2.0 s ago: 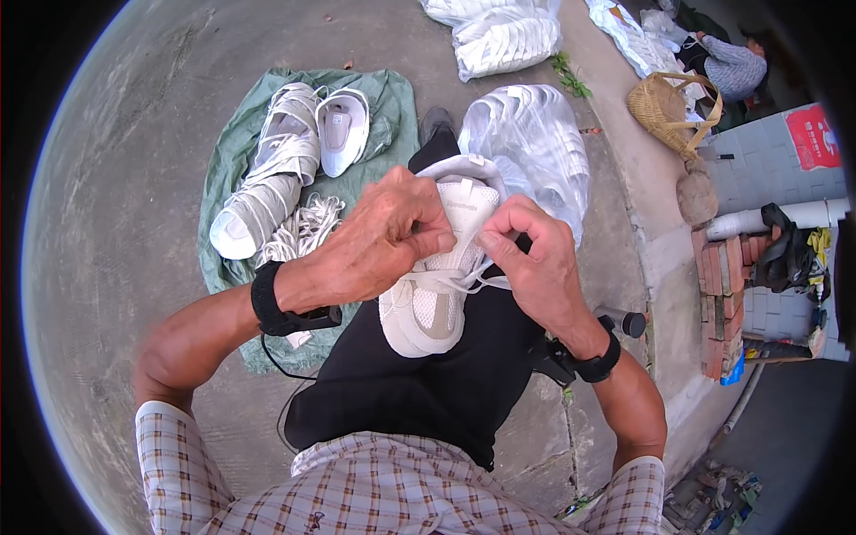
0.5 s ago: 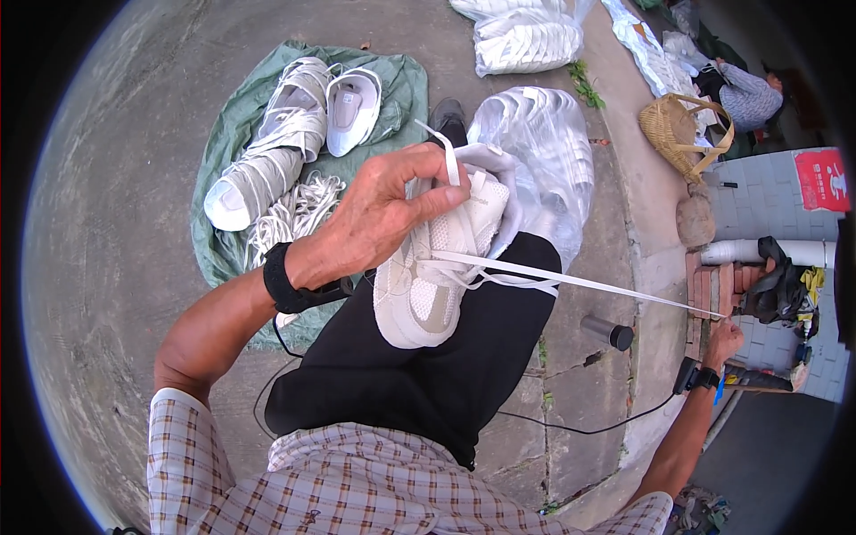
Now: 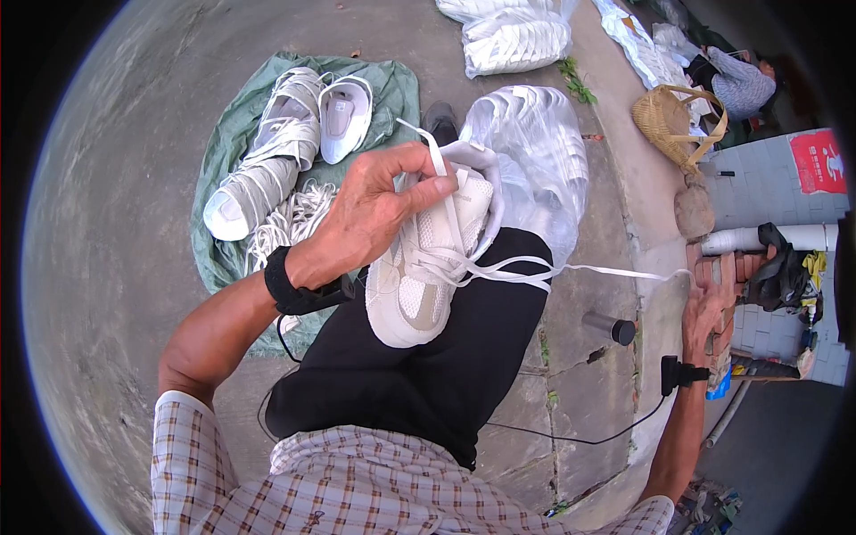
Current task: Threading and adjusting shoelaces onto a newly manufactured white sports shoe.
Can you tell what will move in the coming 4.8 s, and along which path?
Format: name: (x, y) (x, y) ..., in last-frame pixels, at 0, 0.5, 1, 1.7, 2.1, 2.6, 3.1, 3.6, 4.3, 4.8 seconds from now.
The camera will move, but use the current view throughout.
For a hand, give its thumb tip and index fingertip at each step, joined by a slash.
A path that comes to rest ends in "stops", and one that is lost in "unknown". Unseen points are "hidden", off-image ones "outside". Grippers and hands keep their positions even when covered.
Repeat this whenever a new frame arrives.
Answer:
flat white shoelace: (452, 263) (432, 261) (443, 262) (430, 245) (398, 247) (432, 248) (445, 261) (445, 259) (424, 252) (424, 251)
left hand: (457, 188)/(455, 196) (453, 185)/(448, 194) (456, 186)/(455, 195) (137, 70)/(152, 62) unknown
right hand: (696, 288)/(700, 283) (450, 275)/(454, 271) (477, 298)/(489, 300) (499, 302)/(503, 287) (479, 289)/(477, 256) (491, 270)/(493, 257) (484, 280)/(502, 280) (576, 296)/(584, 298) (662, 296)/(664, 309) (711, 318)/(704, 325)

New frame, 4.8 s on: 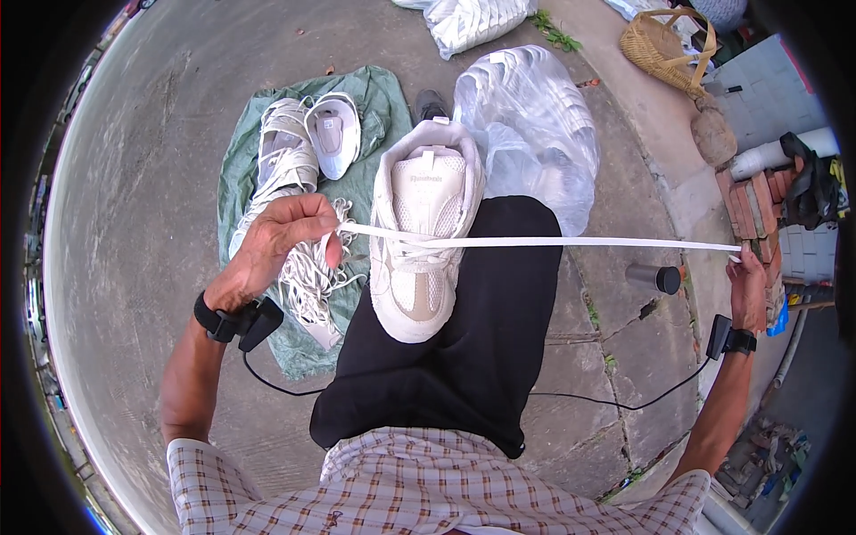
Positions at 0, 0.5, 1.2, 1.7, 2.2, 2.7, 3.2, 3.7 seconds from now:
left hand: (336, 222)/(330, 237) (340, 232)/(348, 251) (222, 196)/(228, 188) (123, 288)/(125, 279) (243, 204)/(256, 196) (384, 238)/(385, 255) (389, 238)/(380, 225) (378, 247)/(386, 221)
right hand: (744, 245)/(738, 254) (761, 243)/(755, 241) (535, 208)/(536, 199) (491, 249)/(500, 252) (482, 242)/(489, 240) (476, 236)/(485, 238) (484, 251)/(489, 240) (478, 241)/(478, 224)

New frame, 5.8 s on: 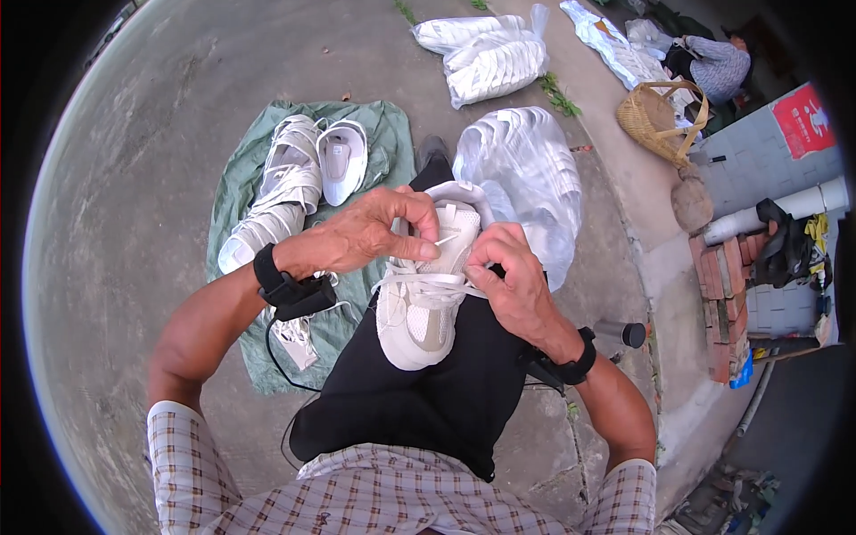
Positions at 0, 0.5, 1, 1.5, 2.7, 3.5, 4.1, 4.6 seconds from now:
flat white shoelace: (429, 285) (447, 283) (432, 286) (437, 286) (442, 281) (444, 285) (427, 274) (420, 262)
left hand: (439, 261)/(426, 253) (457, 263)/(451, 253) (439, 226)/(437, 227) (443, 227)/(436, 227) (443, 225)/(432, 234) (447, 223)/(444, 228) (149, 131)/(155, 133) (126, 148)/(133, 149)
right hand: (472, 272)/(479, 268) (444, 181)/(451, 179) (466, 257)/(462, 248) (469, 256)/(468, 245) (705, 264)/(707, 270) (477, 309)/(484, 302) (501, 318)/(498, 296) (512, 279)/(512, 258)

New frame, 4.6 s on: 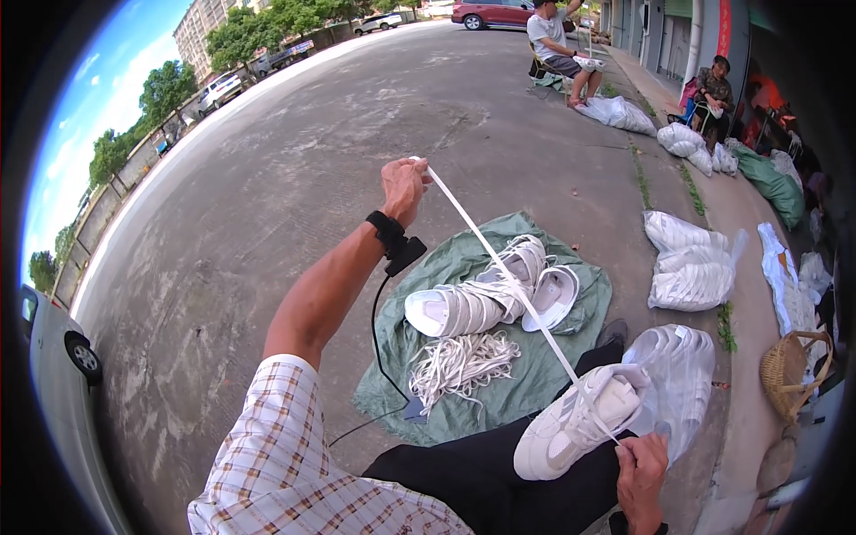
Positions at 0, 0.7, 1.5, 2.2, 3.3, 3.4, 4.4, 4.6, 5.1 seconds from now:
flat white shoelace: (586, 408) (582, 416) (570, 420) (581, 422) (584, 426) (584, 426) (575, 432) (585, 425) (584, 427)
left hand: (423, 161)/(426, 166) (416, 212)/(422, 213) (390, 214)/(394, 217) (554, 346)/(554, 355) (567, 406)/(561, 411) (568, 407)/(562, 412) (580, 407)/(578, 403) (597, 402)/(592, 394) (613, 393)/(603, 389)
right hand: (625, 456)/(635, 440) (705, 533)/(704, 534) outside (616, 449)/(618, 450) (612, 443)/(614, 446) (612, 443)/(614, 446) (598, 438)/(604, 441) (608, 419)/(608, 423) (608, 418)/(616, 412)

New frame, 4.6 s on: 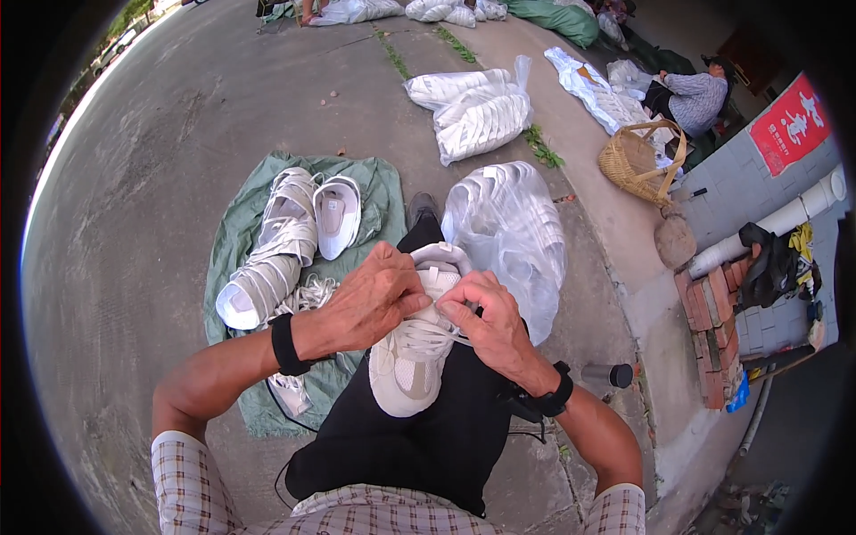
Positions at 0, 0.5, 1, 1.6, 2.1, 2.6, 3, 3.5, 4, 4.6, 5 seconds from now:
left hand: (420, 307)/(411, 301) (432, 288)/(420, 288) (424, 288)/(414, 291) (424, 286)/(417, 291) (418, 266)/(417, 283) (432, 316)/(431, 307) (407, 310)/(405, 302) (387, 317)/(388, 317) (376, 324)/(384, 322) (407, 316)/(404, 309) (412, 311)/(415, 306)
right hand: (447, 315)/(450, 318) (445, 314)/(449, 305) (448, 320)/(453, 327) (437, 330)/(439, 321) (425, 323)/(424, 314) (420, 247)/(424, 252) (453, 286)/(461, 285) (453, 291)/(460, 291) (451, 294)/(457, 292) (446, 316)/(455, 311) (445, 319)/(453, 314)

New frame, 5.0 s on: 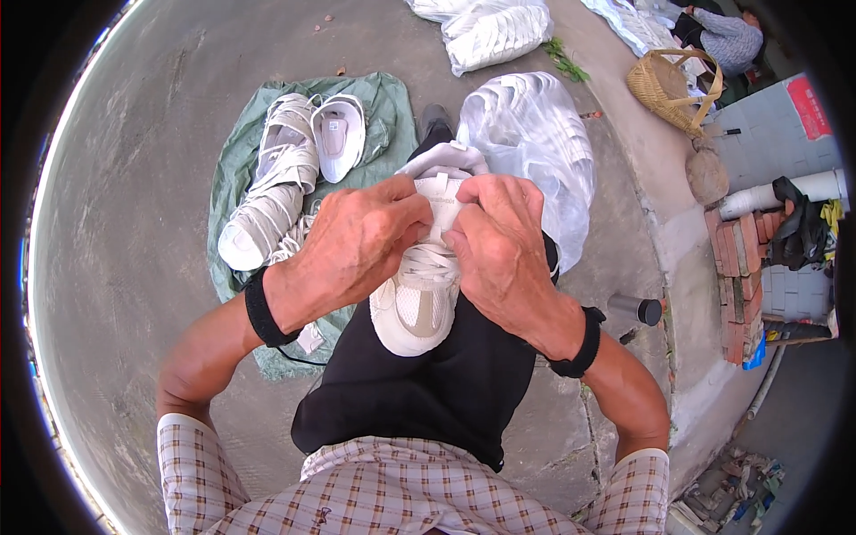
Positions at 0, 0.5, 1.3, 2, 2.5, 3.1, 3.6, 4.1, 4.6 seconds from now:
flat white shoelace: (428, 263) (456, 246) (444, 252) (432, 261) (432, 260) (432, 253) (434, 255) stops
left hand: (412, 229)/(415, 223) (407, 207)/(412, 202) (416, 234)/(390, 243) (407, 284)/(400, 281) (405, 247)/(399, 259) (374, 247)/(397, 245) (407, 254)/(402, 241) (418, 222)/(401, 209) (419, 233)/(408, 220)
right hand: (453, 238)/(463, 231) (703, 237)/(711, 238) (578, 243)/(584, 241) (485, 250)/(493, 240) (484, 252)/(491, 242) (471, 245)/(476, 235) (470, 247)/(481, 239) (471, 242)/(480, 240) (500, 263)/(515, 258)

